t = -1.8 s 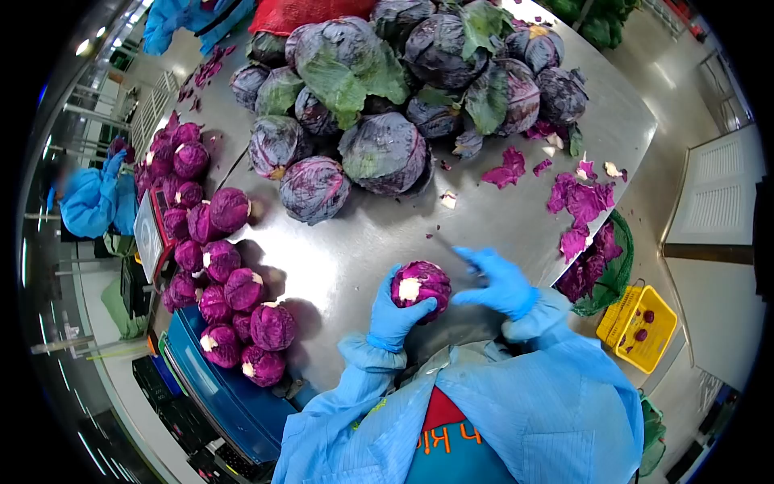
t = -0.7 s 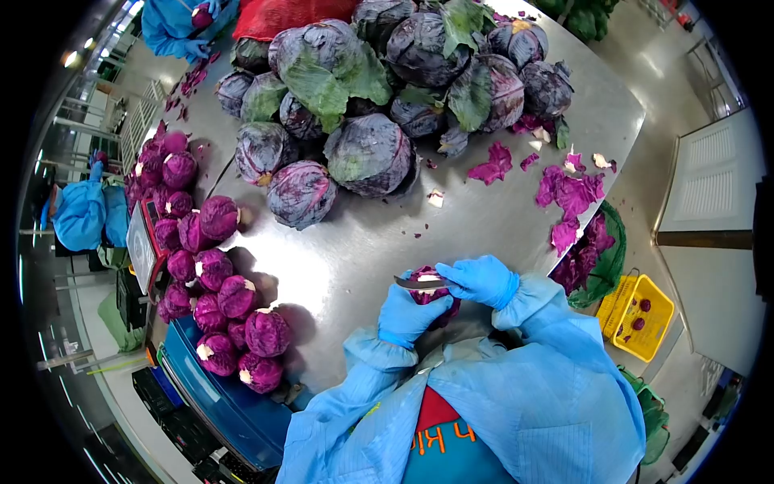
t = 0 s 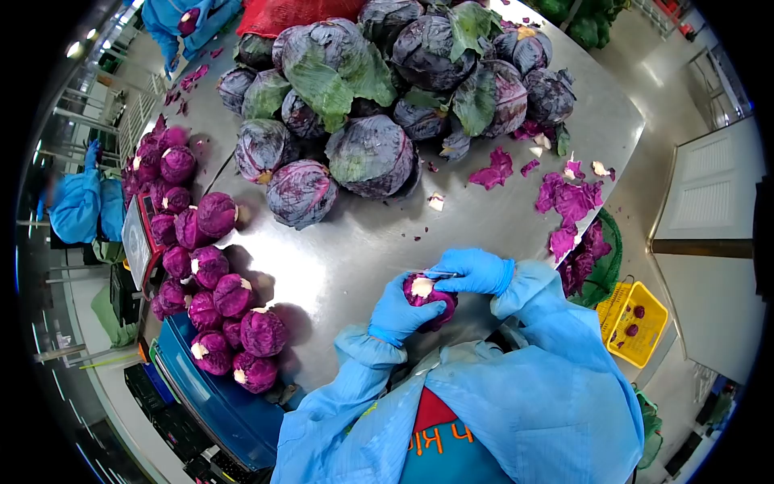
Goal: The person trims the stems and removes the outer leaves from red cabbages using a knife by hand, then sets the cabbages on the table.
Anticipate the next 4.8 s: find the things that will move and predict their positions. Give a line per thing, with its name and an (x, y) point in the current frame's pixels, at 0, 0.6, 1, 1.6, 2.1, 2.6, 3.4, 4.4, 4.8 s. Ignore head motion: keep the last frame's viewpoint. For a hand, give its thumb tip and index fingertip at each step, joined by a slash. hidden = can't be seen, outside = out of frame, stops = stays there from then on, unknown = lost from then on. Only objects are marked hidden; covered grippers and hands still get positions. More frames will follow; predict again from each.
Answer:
small knife: (438, 273) (449, 273) (452, 275) (455, 293) (443, 261) (451, 291) (441, 281) (454, 287) (452, 277)
peeled red cabbage: (429, 300) (429, 300) (434, 301) (436, 300) (432, 298) (435, 295) (435, 297) (427, 306) (415, 292)
left hand: (443, 307)/(426, 275) (440, 312)/(420, 278) (451, 319)/(412, 279) (454, 318)/(417, 278) (444, 312)/(413, 277) (451, 310)/(422, 279) (450, 304)/(423, 279) (438, 319)/(414, 283) (425, 309)/(395, 270)
right hand: (441, 291)/(429, 278) (443, 298)/(435, 275) (449, 304)/(451, 287) (457, 315)/(463, 304) (446, 294)/(436, 275) (456, 298)/(447, 276) (450, 292)/(440, 271) (452, 304)/(449, 285) (498, 259)/(507, 230)

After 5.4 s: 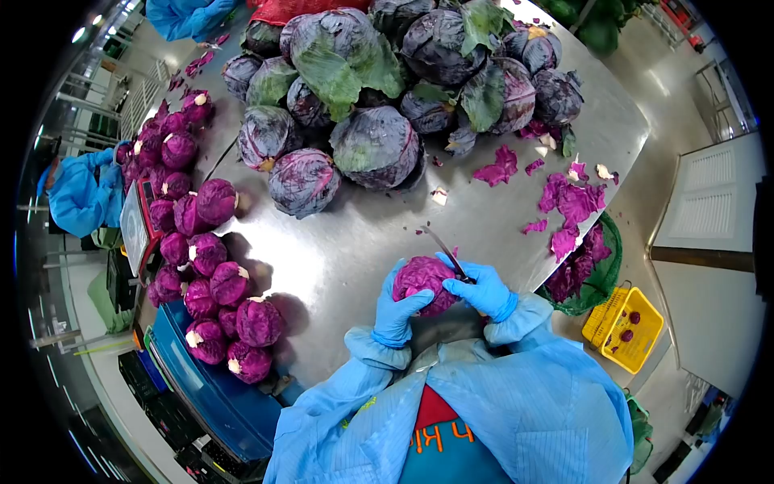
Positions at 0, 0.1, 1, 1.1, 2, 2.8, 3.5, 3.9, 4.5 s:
small knife: (450, 255) (451, 257) (453, 273) (453, 273) (467, 247) (468, 306) (618, 348) (658, 322) (541, 238)
peeled red cabbage: (423, 286) (423, 286) (420, 279) (419, 279) (371, 300) (415, 311) (646, 334) hidden hidden
torn magenta cabbage leaf: hidden hidden (502, 230) (502, 230) (502, 230) (502, 230) (502, 230) (502, 230) (532, 207)
left hand: (429, 295)/(408, 262) (429, 295)/(408, 260) (440, 302)/(385, 252) (438, 300)/(389, 265) (359, 285)/(405, 266) (398, 329)/(419, 274) (512, 300)/(505, 276) (467, 324)/(446, 290) (468, 261)/(462, 237)
right hand: (444, 284)/(440, 257) (446, 286)/(441, 257) (438, 297)/(432, 259) (440, 291)/(434, 258) (455, 270)/(451, 259) (468, 293)/(442, 289) (646, 349)/(642, 339) (663, 311)/(667, 303) (539, 214)/(539, 192)

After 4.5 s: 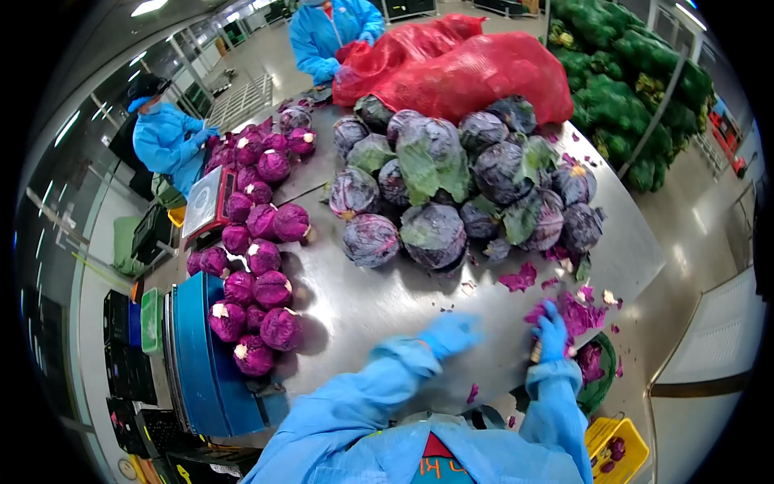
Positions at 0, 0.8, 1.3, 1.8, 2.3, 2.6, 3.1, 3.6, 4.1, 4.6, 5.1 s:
small knife: (538, 339) (506, 350) (482, 376) (481, 365) (480, 377) (480, 357) (538, 316) (466, 344) (599, 366) (548, 347) (486, 322)
veined red cabbage: (370, 240) (409, 338) (457, 358) (461, 356) (459, 356) (447, 358) (403, 356) (432, 348) (435, 352) (453, 349) (452, 357)
cabbage stem end: hidden hidden hidden hidden hidden (523, 341) (550, 338) hidden hidden hidden hidden
grey-purple cabbage leaf: hidden hidden hidden hidden hidden hidden hidden (450, 360) (586, 369) stops
left hand: (474, 338)/(475, 320) (411, 352)/(390, 314) (474, 382)/(455, 331) (466, 381)/(455, 326) (465, 381)/(453, 326) (449, 387)/(439, 328) (411, 378)/(376, 335) (441, 355)/(407, 331) (449, 363)/(420, 321) (473, 367)/(442, 317) (466, 377)/(440, 327)
right hand: (542, 319)/(546, 302) (495, 345)/(497, 338) (477, 390)/(481, 383) (479, 383)/(484, 378) (476, 389)/(481, 389) (473, 367)/(477, 367) (529, 315)/(531, 305) (439, 371)/(464, 342) (579, 370)/(605, 366) (474, 345)/(476, 331) (484, 329)/(478, 328)

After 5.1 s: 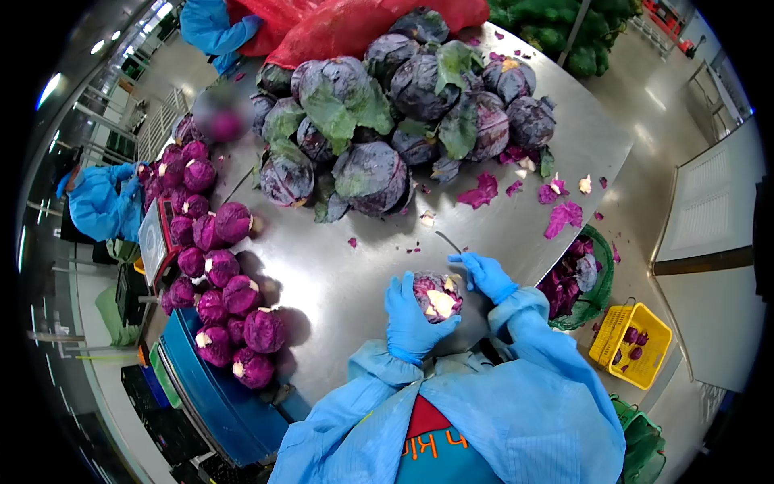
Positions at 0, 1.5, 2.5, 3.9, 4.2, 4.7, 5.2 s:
small knife: (457, 250) (448, 258) (474, 287) (418, 281) (416, 257) (418, 252) (430, 258)
veined red cabbage: (433, 300) (429, 293) (427, 308) (409, 296) (422, 295) (420, 290) (413, 293)
left hand: (455, 318)/(407, 274) (440, 307)/(390, 280) (438, 334)/(408, 278) (429, 309)/(391, 271) (441, 319)/(393, 274) (434, 302)/(390, 266) (439, 313)/(397, 266)
right hand: (458, 260)/(451, 259) (450, 277)/(446, 260) (477, 305)/(476, 291) (422, 289)/(418, 260) (425, 274)/(423, 253) (428, 264)/(428, 254) (432, 262)/(435, 256)

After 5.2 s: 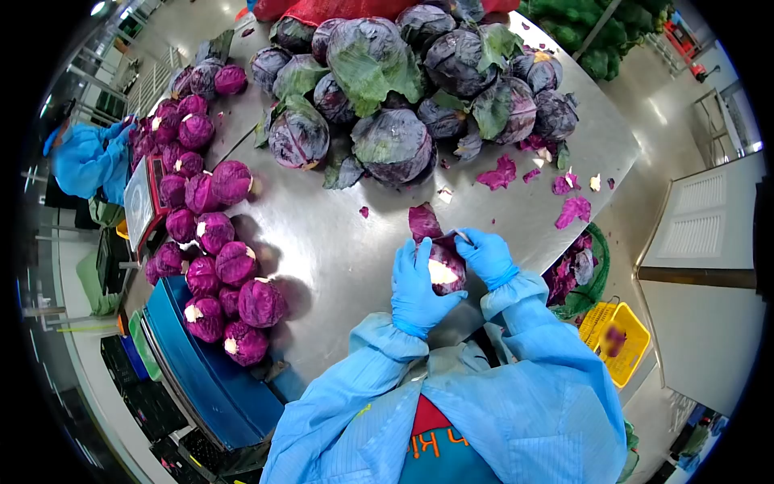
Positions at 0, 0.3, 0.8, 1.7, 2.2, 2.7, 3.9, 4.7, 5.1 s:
small knife: (452, 235) (456, 242) (461, 255) (448, 247) (440, 228) (485, 213) (521, 215) (507, 237) (448, 260)
veined red cabbage: (438, 270) (412, 275) (447, 263) (441, 250) (438, 244) (435, 256) (432, 276) (429, 290) (425, 283)
large cupped cabbage leaf: (452, 250) (551, 250) (578, 264) (578, 264) (578, 264) (578, 264) hidden hidden hidden
magenta cabbage leaf: hidden hidden hidden hidden hidden (471, 227) (518, 225) stops
magenta cabbage leaf: hidden hidden hidden hidden hidden hidden hidden (486, 247) (535, 213)
left hand: (462, 293)/(424, 241) (430, 289)/(378, 255) (467, 286)/(422, 238) (462, 272)/(416, 222) (464, 258)/(418, 218) (448, 285)/(408, 230) (442, 297)/(423, 252) (432, 312)/(433, 256) (434, 302)/(402, 251)
right hand: (456, 239)/(457, 234) (568, 252)/(566, 253) (463, 270)/(471, 241) (453, 261)/(463, 225) (450, 243)/(451, 212) (473, 223)/(476, 228) (516, 229)/(529, 214) (505, 247)/(509, 244) (432, 287)/(449, 254)

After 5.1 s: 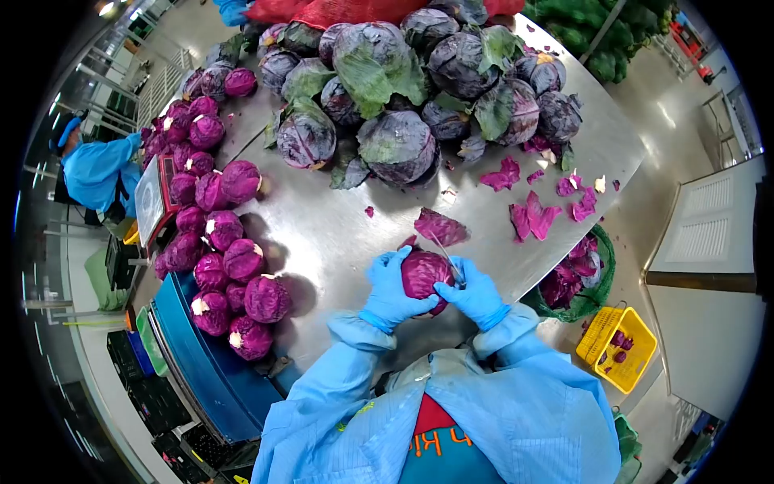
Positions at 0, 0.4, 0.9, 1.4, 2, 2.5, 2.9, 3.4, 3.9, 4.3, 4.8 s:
small knife: (449, 259) (457, 279) hidden hidden (431, 258) (428, 260) (427, 261) (423, 253) (448, 254) (424, 239) (440, 229)
veined red cabbage: (426, 281) (422, 282) (416, 290) (412, 272) (421, 264) (425, 273) (420, 262) (420, 262) (419, 262) (425, 265) (431, 261)
magenta cabbage leaf: hidden hidden (484, 260) (520, 233) stops
left hand: (435, 300)/(404, 249) (432, 305)/(401, 253) (419, 308)/(401, 262) (421, 286)/(394, 239) (446, 283)/(396, 238) (449, 291)/(400, 247) (443, 278)/(392, 240) (447, 277)/(397, 240) (446, 280)/(398, 235) (451, 285)/(410, 238) (459, 277)/(419, 226)
right hand: (432, 284)/(451, 253) (440, 289)/(450, 265) (500, 254)/(505, 250) (453, 278)/(453, 280) (439, 268)/(452, 272) (461, 238)/(460, 262) (436, 274)/(456, 276) (432, 263)/(449, 264) (434, 264)/(450, 263) (436, 258)/(440, 245) (451, 248)/(449, 234)

